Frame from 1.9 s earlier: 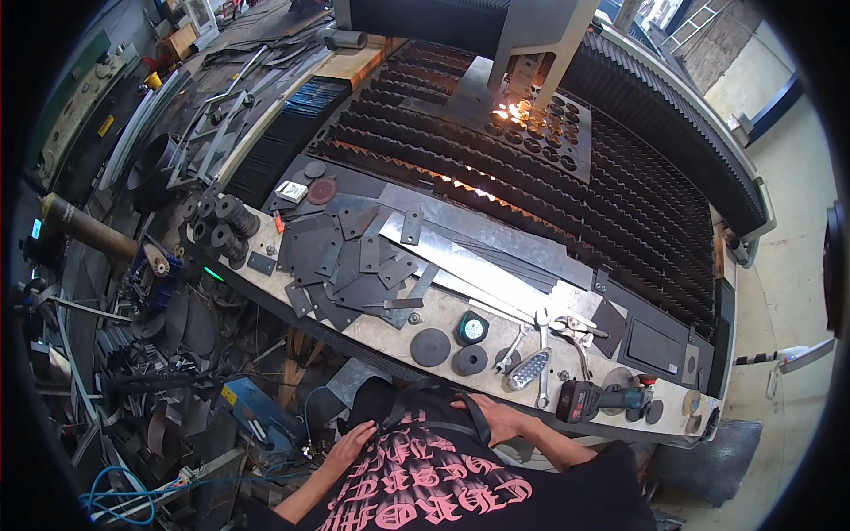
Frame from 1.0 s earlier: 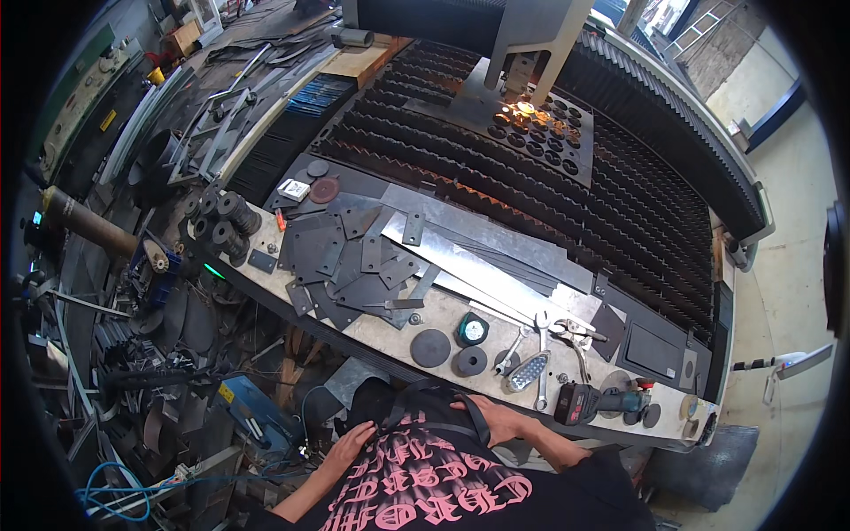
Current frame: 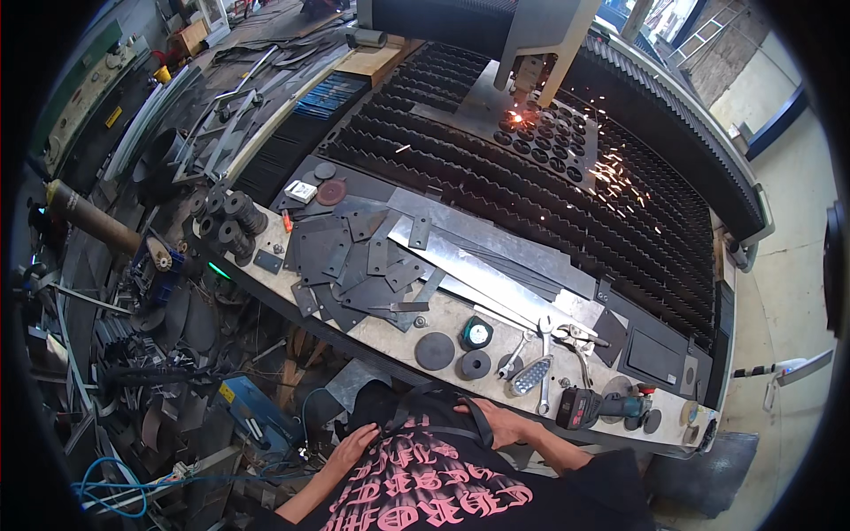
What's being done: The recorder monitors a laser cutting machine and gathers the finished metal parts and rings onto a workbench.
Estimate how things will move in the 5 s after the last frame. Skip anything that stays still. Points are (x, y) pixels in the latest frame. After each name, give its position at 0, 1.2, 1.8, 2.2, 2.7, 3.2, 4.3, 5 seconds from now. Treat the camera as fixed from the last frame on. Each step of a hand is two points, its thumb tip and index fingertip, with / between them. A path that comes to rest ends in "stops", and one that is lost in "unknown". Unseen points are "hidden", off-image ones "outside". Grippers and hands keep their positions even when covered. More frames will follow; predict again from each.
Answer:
left hand: (369, 450)/(375, 431) (322, 445)/(334, 433) (293, 395)/(307, 386) (291, 385)/(311, 377) (286, 377)/(309, 369) (285, 375)/(308, 367) stops
right hand: (484, 454)/(455, 406) (430, 474)/(416, 431) (388, 437)/(398, 404) (396, 425)/(401, 407) (376, 438)/(383, 397) stops

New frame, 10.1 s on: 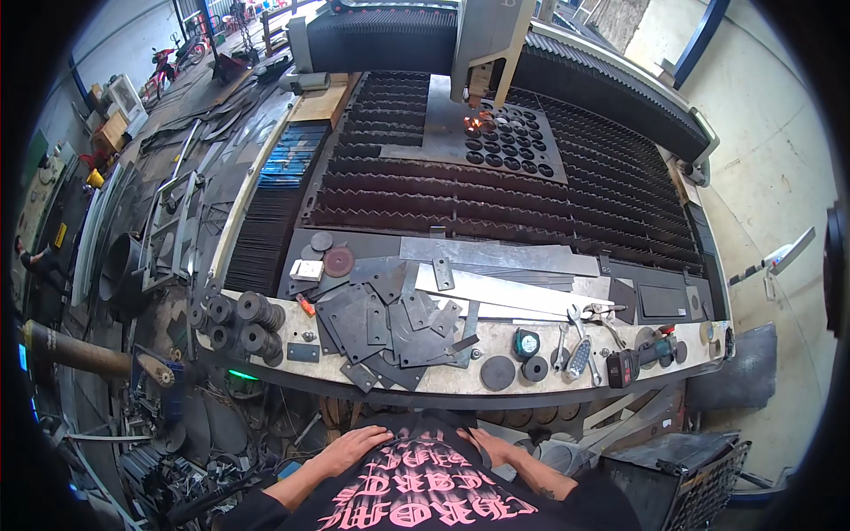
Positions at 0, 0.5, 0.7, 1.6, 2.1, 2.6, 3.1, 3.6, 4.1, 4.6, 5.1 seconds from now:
flat metal strip pickup tool: (464, 344) (464, 344) (464, 344) (464, 344) (464, 344) (476, 314) (487, 136) (481, 128) (476, 126) (472, 122) (445, 157)
cut steel ring: hidden hidden hidden hidden hidden hidden (471, 124) (471, 124) (471, 124) (468, 116) (433, 153)
left hand: (370, 451)/(390, 434) (370, 453)/(390, 438) (369, 455)/(389, 439) (387, 464)/(401, 444) (411, 465)/(424, 443) (446, 477)/(449, 456) (448, 442)/(449, 431) (434, 410)/(439, 400) (429, 409)/(437, 398) (419, 412)/(430, 400) (458, 473)/(467, 449)
right hand: (470, 468)/(457, 431) (471, 473)/(457, 433) (473, 471)/(455, 433) (527, 372)/(533, 368) (467, 364)/(460, 348) (484, 333)/(486, 331) (496, 154)/(495, 156) (490, 136)/(490, 138) (486, 133)/(486, 135) (479, 133)/(480, 133) (470, 176)/(465, 176)

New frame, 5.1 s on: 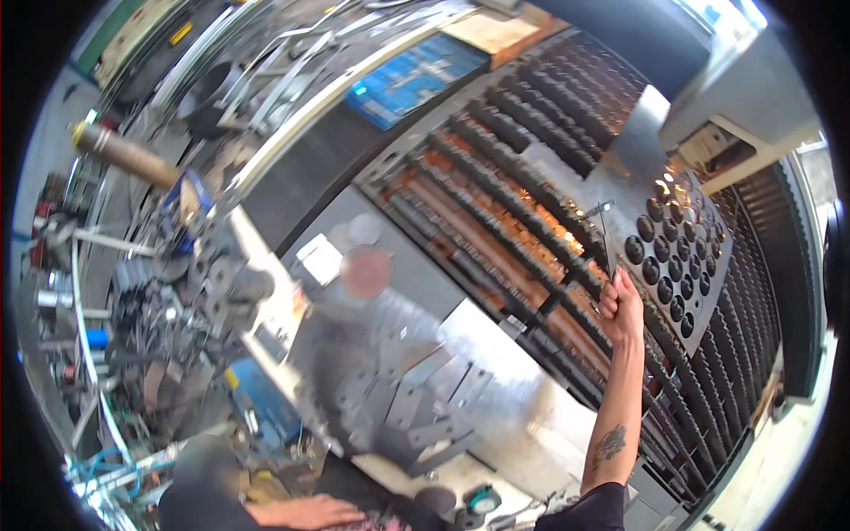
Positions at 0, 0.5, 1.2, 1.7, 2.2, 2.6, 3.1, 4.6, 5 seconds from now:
flat metal strip pickup tool: (608, 243) (444, 413) (263, 328) (247, 296) (235, 297) (236, 301) (314, 433) (412, 476) (413, 469)
cut steel ring: (599, 210) (444, 358) (264, 294) (242, 267) (225, 275) stops
left hand: (335, 524)/(360, 515) (325, 508)/(353, 501) (310, 512)/(323, 492) (308, 515)/(317, 490) (303, 510)/(314, 488) (301, 506)/(313, 486) (282, 482)/(301, 467) (285, 483)/(306, 471) (291, 478)/(312, 470)
right hand: (618, 276)/(613, 270) (489, 406)/(487, 404) (331, 322)/(329, 315) (306, 288)/(310, 281) (290, 283)/(293, 282) (298, 293)/(299, 294) (360, 412)/(360, 411) (423, 456)/(423, 458) (423, 450)/(426, 451)

